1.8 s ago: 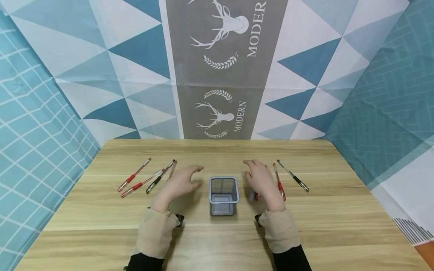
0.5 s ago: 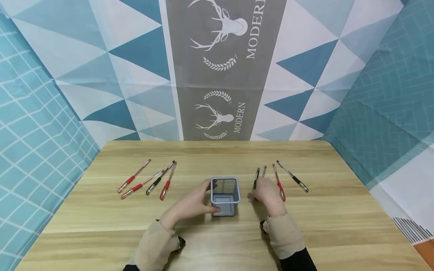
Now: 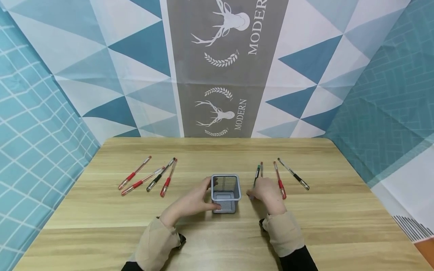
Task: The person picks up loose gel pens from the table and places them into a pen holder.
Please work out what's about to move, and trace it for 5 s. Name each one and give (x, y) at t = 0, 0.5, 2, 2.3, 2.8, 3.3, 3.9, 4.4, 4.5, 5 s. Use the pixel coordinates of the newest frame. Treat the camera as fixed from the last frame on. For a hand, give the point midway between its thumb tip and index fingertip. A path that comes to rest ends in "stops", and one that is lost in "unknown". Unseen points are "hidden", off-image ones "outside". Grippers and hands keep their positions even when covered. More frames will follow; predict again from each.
dark green pen with translucent cap: (256, 180) (253, 180) (261, 163) (259, 163) (258, 162) (247, 165) (242, 174) (238, 177) (236, 178) (234, 183)
right hand: (248, 196) (251, 196) (262, 154) (263, 150) (267, 147) (254, 152) (243, 158) (234, 166) (233, 168) (230, 172)

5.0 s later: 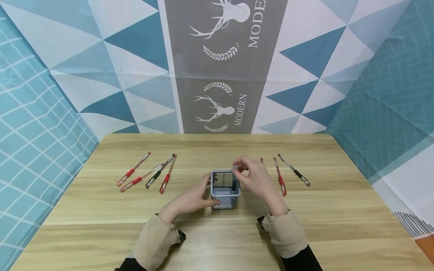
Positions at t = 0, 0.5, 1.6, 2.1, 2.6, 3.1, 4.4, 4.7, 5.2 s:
red gel pen: (262, 161) (262, 161) (262, 161) (262, 161) (262, 161) (262, 177) (261, 169) (262, 167) (264, 165)
right hand: (229, 168) (230, 167) (249, 155) (256, 172) (258, 187) (258, 190) (268, 174) (268, 168) (266, 162)

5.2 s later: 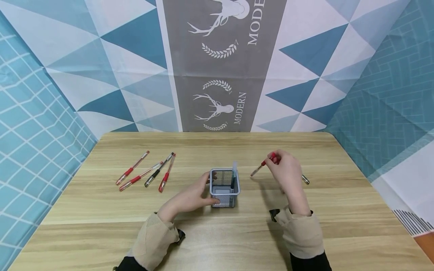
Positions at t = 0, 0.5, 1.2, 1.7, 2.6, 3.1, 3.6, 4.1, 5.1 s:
red gel pen: (263, 164) (267, 156) (262, 153) (246, 163) (232, 175) stops
right hand: (266, 160) (269, 150) (274, 139) (250, 148) (225, 164) (226, 165) (225, 167) (226, 166) (230, 159)

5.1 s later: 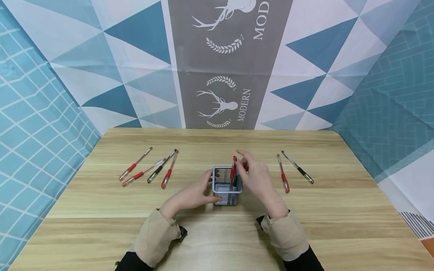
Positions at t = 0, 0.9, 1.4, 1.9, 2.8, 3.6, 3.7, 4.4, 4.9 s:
red gel pen: (283, 173) (283, 173) (283, 173) (281, 172) (282, 172) (282, 166) (282, 164) (288, 156) (285, 154)
right hand: (233, 157) (271, 163) (278, 174) (279, 188) (283, 191) (290, 180) (291, 178) (294, 156) (295, 144)

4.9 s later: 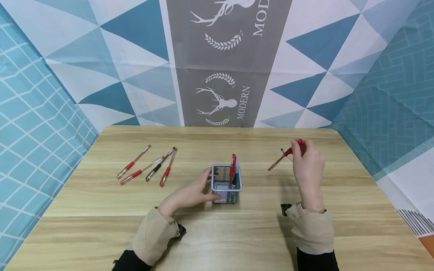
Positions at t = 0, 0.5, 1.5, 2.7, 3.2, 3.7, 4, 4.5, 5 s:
red gel pen: (285, 154) (279, 154) (244, 166) (229, 177) (229, 175) stops
right hand: (294, 142) (294, 135) (248, 149) (224, 163) (226, 161) (225, 160) (232, 154) (260, 149) (294, 150)

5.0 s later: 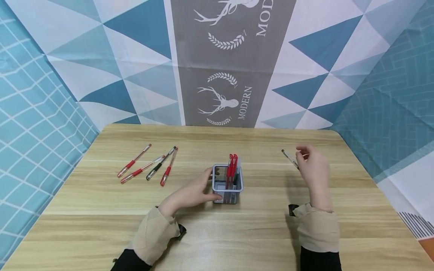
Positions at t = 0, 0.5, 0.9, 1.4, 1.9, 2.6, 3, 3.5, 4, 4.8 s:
black gel pen: (296, 164) (296, 164) (296, 164) (296, 164) (297, 168) (297, 167) (300, 162) (303, 158) (310, 160) (303, 151)
right hand: (296, 150) (304, 163) (307, 172) (305, 179) (305, 184) (306, 182) (310, 172) (315, 157) (320, 145) (319, 138)

